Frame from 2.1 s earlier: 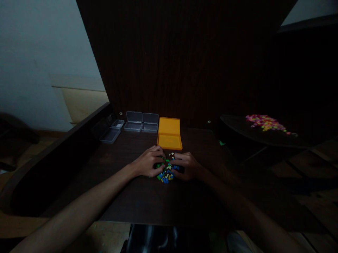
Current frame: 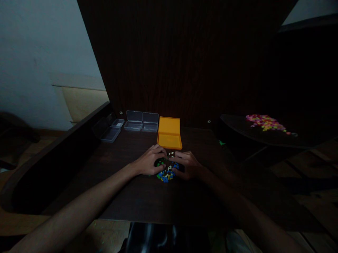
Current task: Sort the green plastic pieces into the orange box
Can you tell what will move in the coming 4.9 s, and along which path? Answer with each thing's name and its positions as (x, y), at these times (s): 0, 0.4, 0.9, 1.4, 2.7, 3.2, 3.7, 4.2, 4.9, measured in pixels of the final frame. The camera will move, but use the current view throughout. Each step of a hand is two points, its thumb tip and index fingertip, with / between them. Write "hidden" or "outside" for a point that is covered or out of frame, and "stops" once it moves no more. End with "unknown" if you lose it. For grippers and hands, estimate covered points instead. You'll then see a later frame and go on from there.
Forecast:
left hand: (165, 167)/(168, 162) (159, 165)/(165, 159) (159, 165)/(161, 163) (159, 167)/(162, 165) (160, 171)/(164, 170) (160, 169)/(165, 168) (159, 166)/(163, 162) (159, 167)/(160, 168) (157, 160)/(160, 166)
right hand: (172, 170)/(169, 160) (170, 171)/(165, 159) (168, 175)/(166, 164) (169, 174)/(167, 166) (169, 171)/(166, 164) (169, 172)/(169, 166) (169, 170)/(170, 165) (170, 172)/(167, 166) (169, 178)/(164, 166)

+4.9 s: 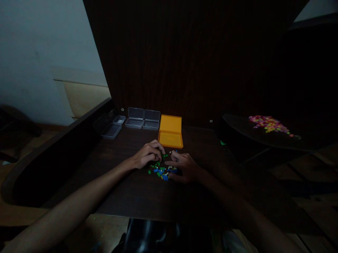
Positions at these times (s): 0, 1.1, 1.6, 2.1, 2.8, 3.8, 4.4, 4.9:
left hand: (158, 158)/(161, 164) (162, 159)/(163, 165) (162, 160)/(163, 165) (163, 167)/(165, 169) (166, 165)/(171, 162) (159, 169)/(166, 170) (157, 157)/(163, 157) (159, 158)/(164, 156)
right hand: (169, 176)/(165, 165) (171, 162)/(169, 158) (170, 159)/(169, 159) (173, 156)/(174, 160) (174, 156)/(174, 159) (179, 149)/(176, 153) (171, 171)/(165, 166) (162, 185)/(160, 175)

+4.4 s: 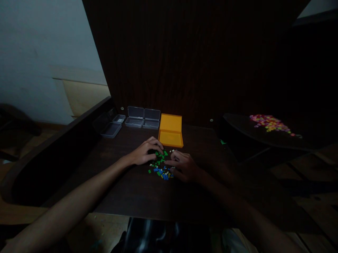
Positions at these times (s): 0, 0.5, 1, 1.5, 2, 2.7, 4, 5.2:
left hand: (157, 156)/(164, 157) (159, 157)/(164, 155) (158, 157)/(163, 155) (163, 173)/(169, 156) (160, 173)/(168, 157) (159, 170)/(169, 158) (158, 162)/(167, 150) (157, 176)/(169, 154)
right hand: (171, 170)/(165, 165) (162, 184)/(160, 174) (165, 181)/(161, 174) (168, 183)/(163, 174) (168, 180)/(165, 176) (167, 176)/(166, 173) (166, 178)/(161, 173) (162, 176)/(159, 170)

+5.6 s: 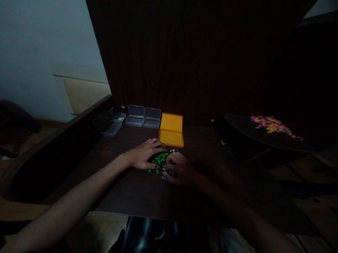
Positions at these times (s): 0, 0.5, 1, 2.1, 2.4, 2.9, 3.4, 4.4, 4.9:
left hand: (159, 169)/(169, 153) (156, 167)/(168, 153) (157, 166)/(168, 153) (162, 156)/(169, 150) (157, 158)/(168, 149) (158, 161)/(167, 150) (155, 161)/(167, 150) (156, 161)/(165, 149) (152, 166)/(164, 150)
right hand: (163, 174)/(163, 170) (162, 175)/(160, 169) (163, 173)/(163, 170) (164, 171)/(163, 168) (164, 172)/(163, 168) (161, 172)/(159, 162) (162, 171)/(163, 166) (162, 175)/(160, 166) (161, 177)/(158, 166)

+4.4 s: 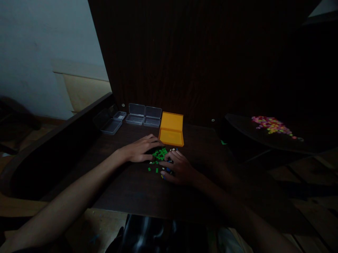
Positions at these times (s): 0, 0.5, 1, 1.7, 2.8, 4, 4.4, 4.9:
left hand: (156, 159)/(165, 148) (151, 164)/(164, 149) (152, 160)/(164, 149) (154, 160)/(163, 148) (152, 160)/(162, 149) (152, 158)/(162, 150) (151, 161)/(161, 150) (153, 161)/(161, 151)

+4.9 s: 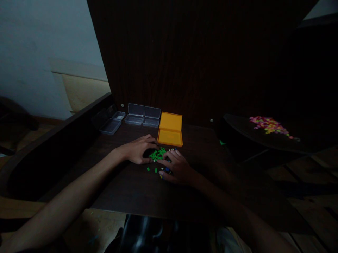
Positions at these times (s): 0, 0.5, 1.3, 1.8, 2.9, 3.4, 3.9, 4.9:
left hand: (152, 161)/(160, 151) (159, 151)/(160, 150) (157, 145)/(154, 148) (156, 145)/(153, 147) (157, 166)/(166, 152) (159, 173)/(165, 164) (159, 171)/(164, 166) (161, 172)/(164, 168)
right hand: (159, 174)/(157, 162) (160, 177)/(156, 165) (162, 176)/(159, 166) (171, 161)/(169, 158) (175, 157)/(166, 164) (174, 161)/(167, 165) (173, 158)/(169, 164) (171, 162)/(168, 166)

